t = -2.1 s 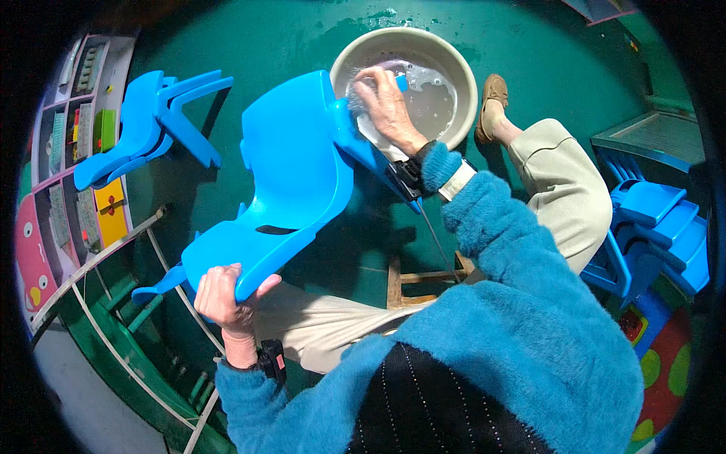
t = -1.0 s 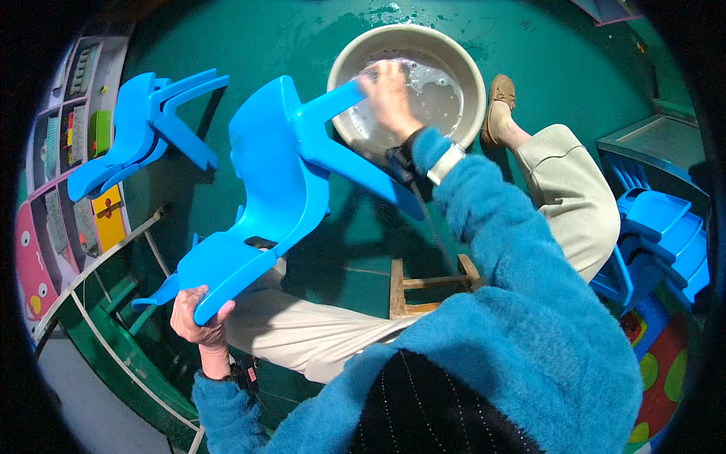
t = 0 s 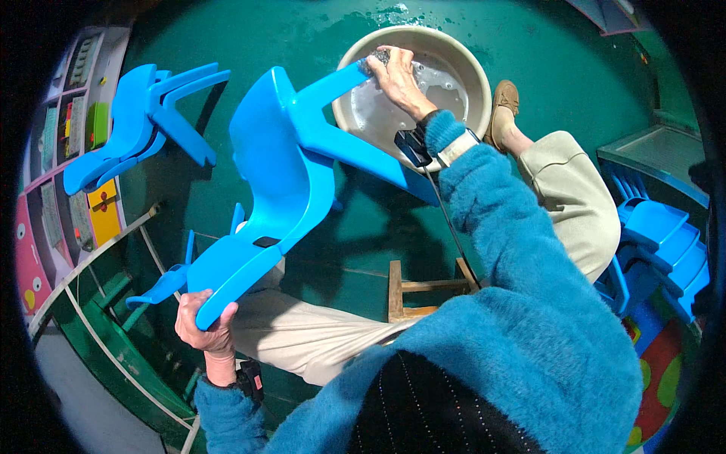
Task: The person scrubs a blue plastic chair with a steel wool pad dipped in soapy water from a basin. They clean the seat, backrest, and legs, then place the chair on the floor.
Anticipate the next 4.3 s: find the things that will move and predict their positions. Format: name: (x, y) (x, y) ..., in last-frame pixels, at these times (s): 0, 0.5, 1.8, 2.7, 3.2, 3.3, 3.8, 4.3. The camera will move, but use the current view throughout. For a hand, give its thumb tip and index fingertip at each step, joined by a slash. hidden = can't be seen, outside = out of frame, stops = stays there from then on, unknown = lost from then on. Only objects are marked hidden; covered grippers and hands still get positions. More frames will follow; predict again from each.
steel wool pad: (374, 60) (353, 70) (333, 86) (304, 88) (299, 81) (324, 113) (308, 113) (293, 89)
left hand: (238, 301)/(204, 299) (219, 291)/(209, 296) (209, 288)/(204, 298) (225, 285)/(211, 291) stops
right hand: (366, 61)/(382, 46) (352, 64)/(365, 51) (324, 104)/(334, 80) (302, 93)/(315, 73) (301, 105)/(315, 85) (313, 121)/(323, 98) (300, 126)/(311, 99) (293, 111)/(309, 83)

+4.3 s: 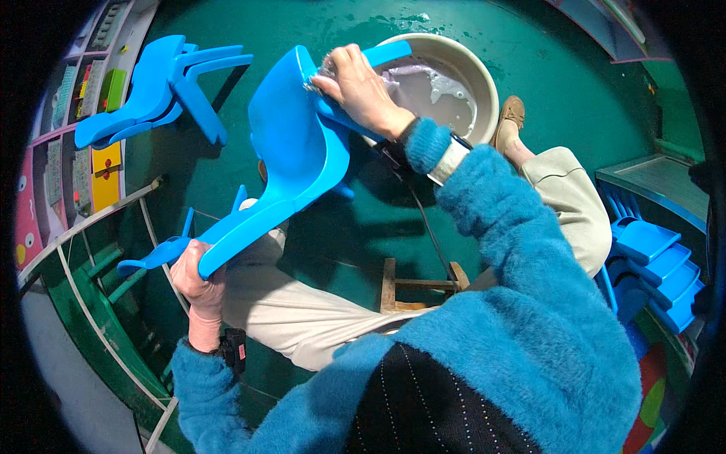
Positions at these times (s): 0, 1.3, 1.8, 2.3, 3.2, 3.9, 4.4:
steel wool pad: (321, 74) (366, 63) (343, 75) (376, 132) (394, 113) (401, 93) (395, 84)
left hand: (223, 245)/(209, 254) (238, 239)/(219, 248) (236, 239)/(220, 250) (237, 240)/(218, 250) (271, 224)/(252, 229) (295, 215)/(275, 212) (288, 221)/(278, 216)
right hand: (319, 93)/(337, 71) (354, 62)/(371, 56) (343, 74)/(358, 60) (364, 135)/(375, 116) (376, 114)/(391, 98) (383, 100)/(399, 81) (393, 101)/(404, 87)

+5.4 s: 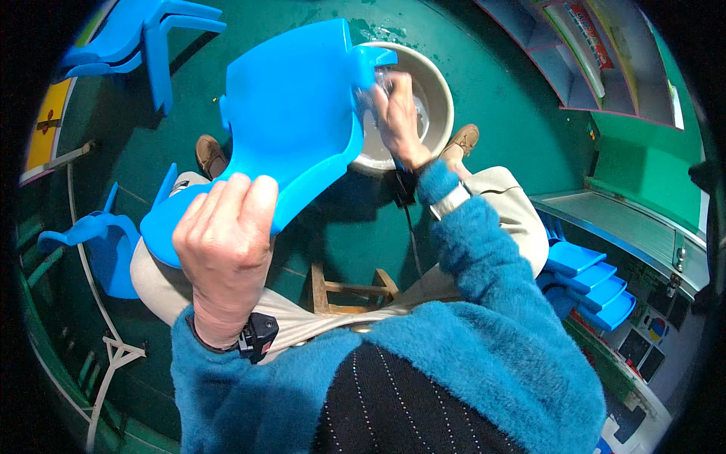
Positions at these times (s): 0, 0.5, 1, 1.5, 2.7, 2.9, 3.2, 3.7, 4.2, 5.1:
blue plastic chair: (288, 127) (279, 129) (280, 128) (278, 126) (249, 146) (250, 145) (251, 144) (249, 144) (246, 146) (268, 128)
steel wool pad: (375, 87) (371, 90) (398, 116) (381, 97) (355, 73) (359, 80) (356, 53) (364, 96) (368, 56) (371, 93)
left hand: (265, 202)/(261, 199) (273, 203)/(265, 205) (274, 201)/(263, 204) (270, 202)/(259, 211) (279, 189)/(269, 211) (282, 188)/(272, 208) (286, 187)/(274, 206) (284, 191)/(273, 211) (282, 191)/(271, 213) (282, 199)/(273, 210)
right hand: (371, 96)/(385, 88) (370, 98)/(384, 87) (384, 109)/(394, 102) (367, 100)/(387, 79) (345, 81)/(345, 65) (352, 85)/(352, 69) (348, 76)/(352, 60) (359, 106)/(362, 87) (359, 80)/(362, 61) (360, 102)/(376, 88)

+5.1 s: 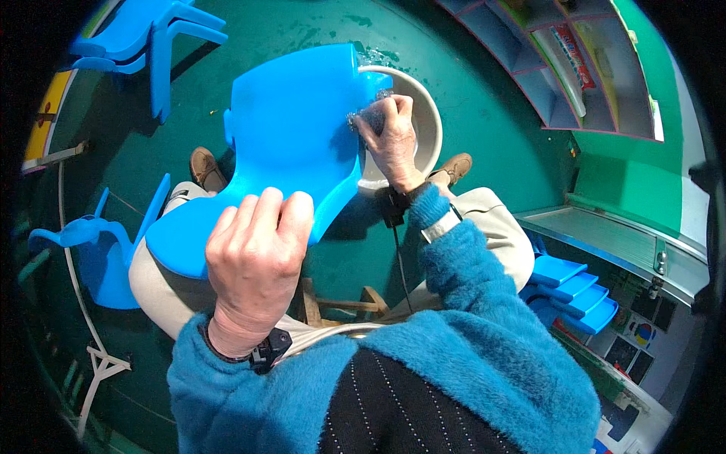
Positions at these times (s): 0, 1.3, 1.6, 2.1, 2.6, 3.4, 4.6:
blue plastic chair: (289, 145) (305, 138) (322, 134) (330, 132) (333, 132) (349, 132) (347, 132)
steel wool pad: (371, 117) (381, 131) (373, 114) (382, 124) (373, 104) (377, 126) (377, 124)
left hand: (298, 214)/(292, 223) (285, 218)/(281, 227) (279, 216)/(270, 223) (268, 219)/(251, 226) (261, 215)/(240, 229) (279, 189)/(257, 199) (282, 189)/(283, 180)
right hand: (360, 125)/(376, 112) (370, 136)/(382, 128) (371, 119)/(383, 110) (373, 121)/(380, 117) (366, 112)/(373, 108) (372, 127)/(382, 114) (361, 129)/(365, 116)

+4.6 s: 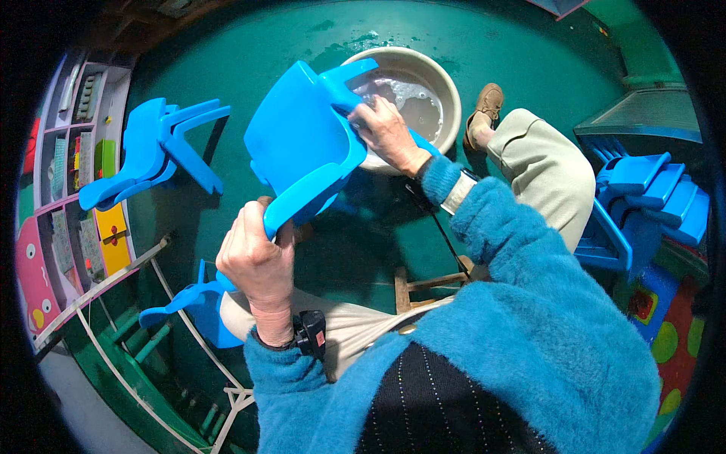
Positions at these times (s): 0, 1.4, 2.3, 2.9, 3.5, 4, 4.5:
blue plastic chair: (302, 148) (287, 158) (302, 153) (307, 149) (265, 161) (287, 148) (330, 182)
steel wool pad: (363, 111) (369, 90) (382, 108) (371, 106) (320, 87) (344, 83) (384, 135)
left hand: (278, 214)/(267, 210) (289, 208)/(273, 225) (285, 225)/(267, 229) (281, 235)/(262, 244) (244, 282)/(231, 276) (330, 263)/(333, 242) (299, 196)/(251, 171)
right hand: (353, 123)/(347, 112) (367, 107)/(362, 90) (382, 100)/(384, 86) (360, 114)/(367, 109) (303, 82)/(307, 94) (338, 89)/(329, 85) (381, 148)/(373, 138)

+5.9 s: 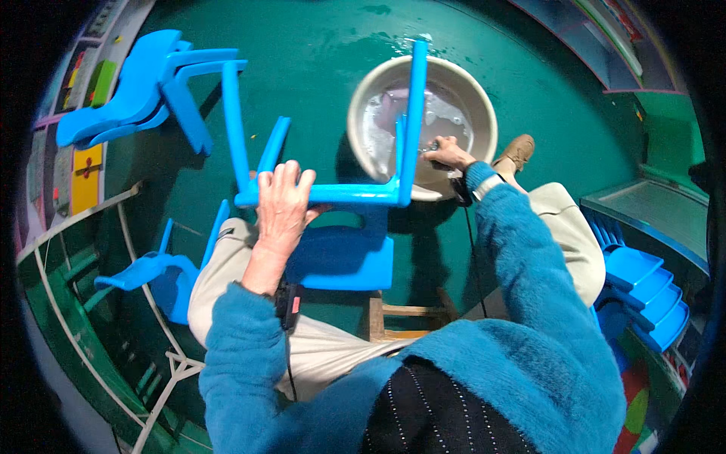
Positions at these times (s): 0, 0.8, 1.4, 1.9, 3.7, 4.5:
blue plastic chair: (335, 202) (331, 203) (373, 201) (373, 179) (376, 185) (376, 198)
steel wool pad: (434, 151) (439, 151) (442, 151) (439, 126) (460, 157) (447, 167)
left hand: (324, 207)/(312, 178) (316, 218)/(311, 200) (353, 195)/(334, 178) (351, 160)/(344, 132) (359, 170)/(346, 146) (374, 181)/(349, 165)
right hand: (421, 159)/(432, 144) (425, 165)/(419, 146) (439, 165)/(443, 143) (432, 145)/(440, 116) (453, 160)/(456, 148) (440, 168)/(452, 150)

